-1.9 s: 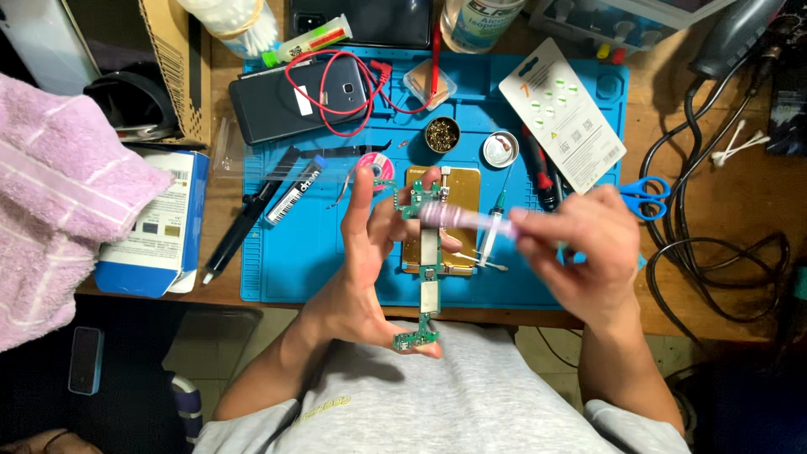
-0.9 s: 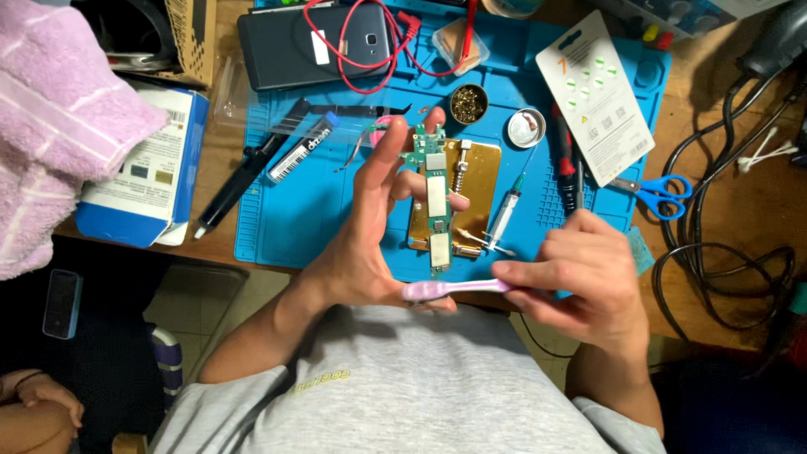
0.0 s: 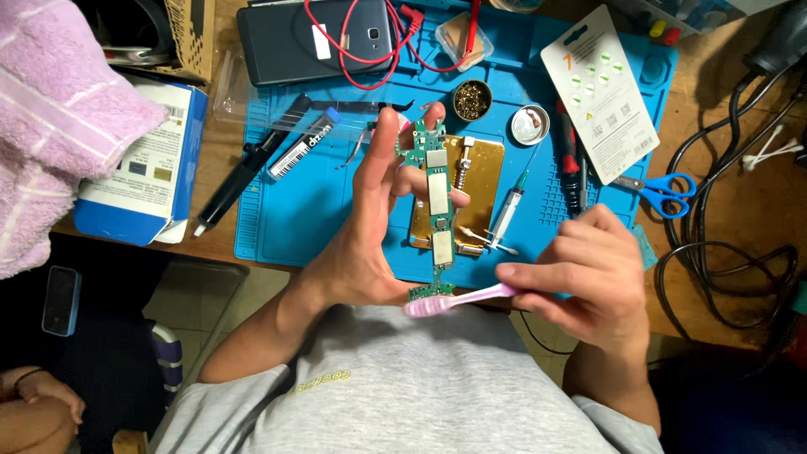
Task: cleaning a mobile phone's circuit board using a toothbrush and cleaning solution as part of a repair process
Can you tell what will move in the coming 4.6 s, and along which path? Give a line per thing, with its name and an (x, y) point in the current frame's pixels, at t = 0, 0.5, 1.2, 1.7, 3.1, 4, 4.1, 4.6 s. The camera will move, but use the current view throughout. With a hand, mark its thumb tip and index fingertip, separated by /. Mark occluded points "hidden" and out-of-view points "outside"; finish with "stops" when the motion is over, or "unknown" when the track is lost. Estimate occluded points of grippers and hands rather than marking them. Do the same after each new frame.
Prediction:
pink and white toothbrush: (493, 293) (519, 283) (554, 209) (562, 206) (514, 203) (532, 202) (527, 223) (535, 226)
green phone circuit board: (439, 212) (440, 218) (459, 243) (466, 252) (465, 265) (461, 253) stops
left hand: (461, 306)/(390, 118) (455, 328)/(409, 129) (454, 345)/(428, 162) (456, 347)/(408, 151) (440, 363)/(419, 153) (447, 355)/(414, 139) (446, 355)/(411, 140) (441, 359)/(400, 129)
right hand: (515, 301)/(498, 269) (540, 292)/(530, 260) (570, 219)/(583, 202) (578, 228)/(586, 198) (531, 225)/(535, 195) (549, 223)/(553, 195) (537, 241)/(541, 218) (549, 247)/(552, 227)

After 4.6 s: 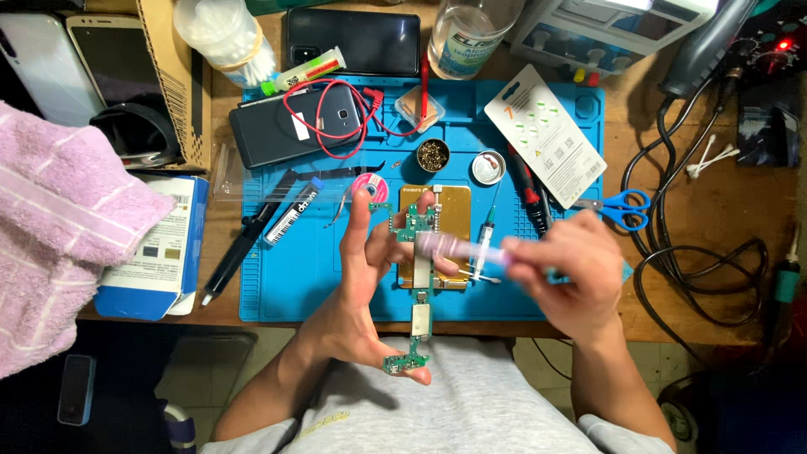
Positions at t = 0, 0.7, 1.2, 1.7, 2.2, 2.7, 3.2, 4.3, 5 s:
pink and white toothbrush: (494, 255) (461, 322) (454, 332) (471, 256) (490, 253) (494, 256) (499, 251) (488, 281) (484, 266)
green phone circuit board: (421, 284) (405, 257) (409, 260) (434, 269) (435, 257) (431, 258) (428, 261) stops
left hand: (423, 384)/(360, 193) (428, 352)/(332, 177) (432, 356)/(338, 184) (459, 327)/(404, 215) (463, 334)/(409, 219) (457, 334)/(407, 206) (451, 343)/(405, 202) (452, 349)/(411, 221) (450, 346)/(401, 220)
right hand: (509, 271)/(510, 253) (479, 328)/(468, 301) (471, 339)/(460, 309) (437, 295)/(467, 273) (445, 280)/(485, 277) (439, 279)/(480, 281) (519, 255)/(520, 250) (507, 285)/(501, 266) (500, 271)/(499, 258)

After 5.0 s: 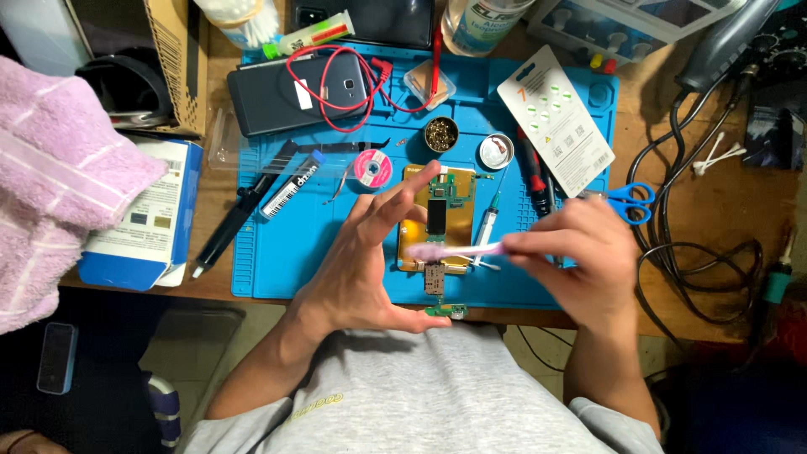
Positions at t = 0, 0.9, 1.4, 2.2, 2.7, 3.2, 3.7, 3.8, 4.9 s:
pink and white toothbrush: (490, 248) (499, 278) (513, 269) (518, 216) (529, 217) (533, 226) (576, 196) (586, 191) (542, 189)
green phone circuit board: (435, 243) (430, 222) (433, 219) (446, 252) (443, 253) (441, 252) (442, 252) (439, 251) (435, 232)
left hand: (451, 328)/(414, 193) (457, 301)/(398, 158) (458, 306)/(395, 158) (453, 344)/(430, 192) (448, 344)/(417, 190) (444, 343)/(405, 187) (448, 342)/(415, 189) (447, 344)/(431, 186) (454, 315)/(411, 177)
right hand: (507, 254)/(506, 240) (518, 282)/(515, 266) (533, 276)/(529, 257) (536, 219)/(544, 213) (545, 225)/(557, 221) (552, 235)/(562, 231) (592, 208)/(601, 201) (600, 210)/(609, 200) (538, 197)/(551, 210)

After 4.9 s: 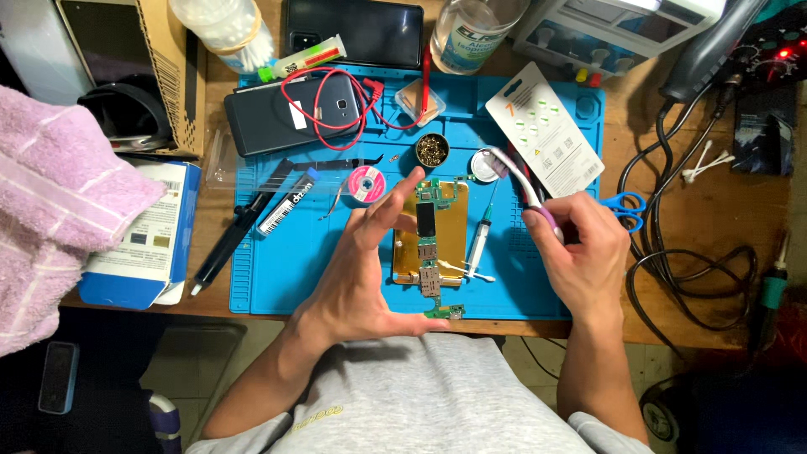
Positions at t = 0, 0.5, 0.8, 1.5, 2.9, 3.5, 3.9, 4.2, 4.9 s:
pink and white toothbrush: (533, 202) (560, 212) (558, 218) (550, 223) (481, 288) (475, 286) (475, 293) (469, 302) (488, 286)
green phone circuit board: (427, 247) (427, 240) (420, 239) (418, 234) (400, 234) (413, 232) (420, 241) (412, 254) (384, 261)
left hand: (449, 328)/(401, 195) (455, 315)/(408, 199) (449, 320)/(426, 226) (443, 307)/(417, 276) (439, 318)/(382, 203) (447, 310)/(398, 210) (446, 321)/(397, 227) (444, 328)/(396, 224) (426, 350)/(362, 212)
right hand: (530, 209)/(542, 222) (518, 220)/(539, 228) (522, 221)/(543, 239) (531, 223)/(530, 241) (491, 287)/(500, 278) (455, 288)/(446, 292) (454, 291)/(455, 301) (455, 302)/(452, 312) (517, 288)/(473, 278)

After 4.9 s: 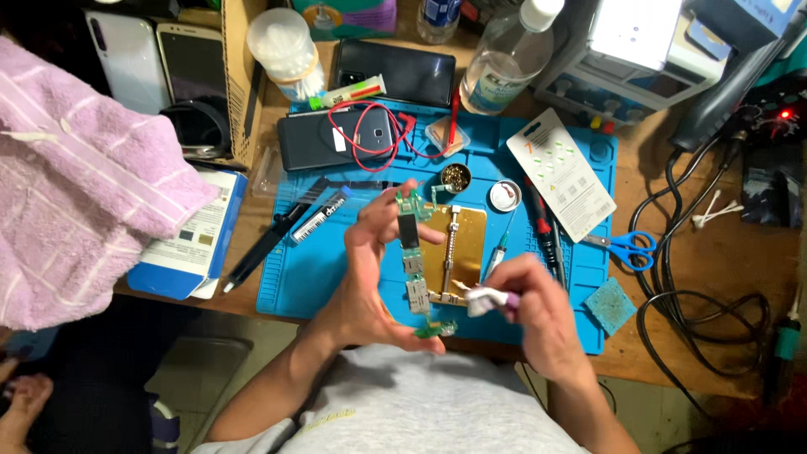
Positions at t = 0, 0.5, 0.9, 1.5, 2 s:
pink and white toothbrush: (502, 299) (513, 305) (485, 319) (497, 293) (484, 298)
green phone circuit board: (412, 261) (414, 252) (415, 256) (430, 277) (437, 281)
left hand: (443, 348)/(398, 215) (441, 339)/(403, 207) (444, 340)/(400, 213) (443, 369)/(420, 238) (450, 369)/(429, 247)
right hand: (529, 300)/(488, 292) (529, 308)/(533, 298) (503, 325)/(505, 308) (512, 296)/(520, 285) (496, 306)/(504, 290)

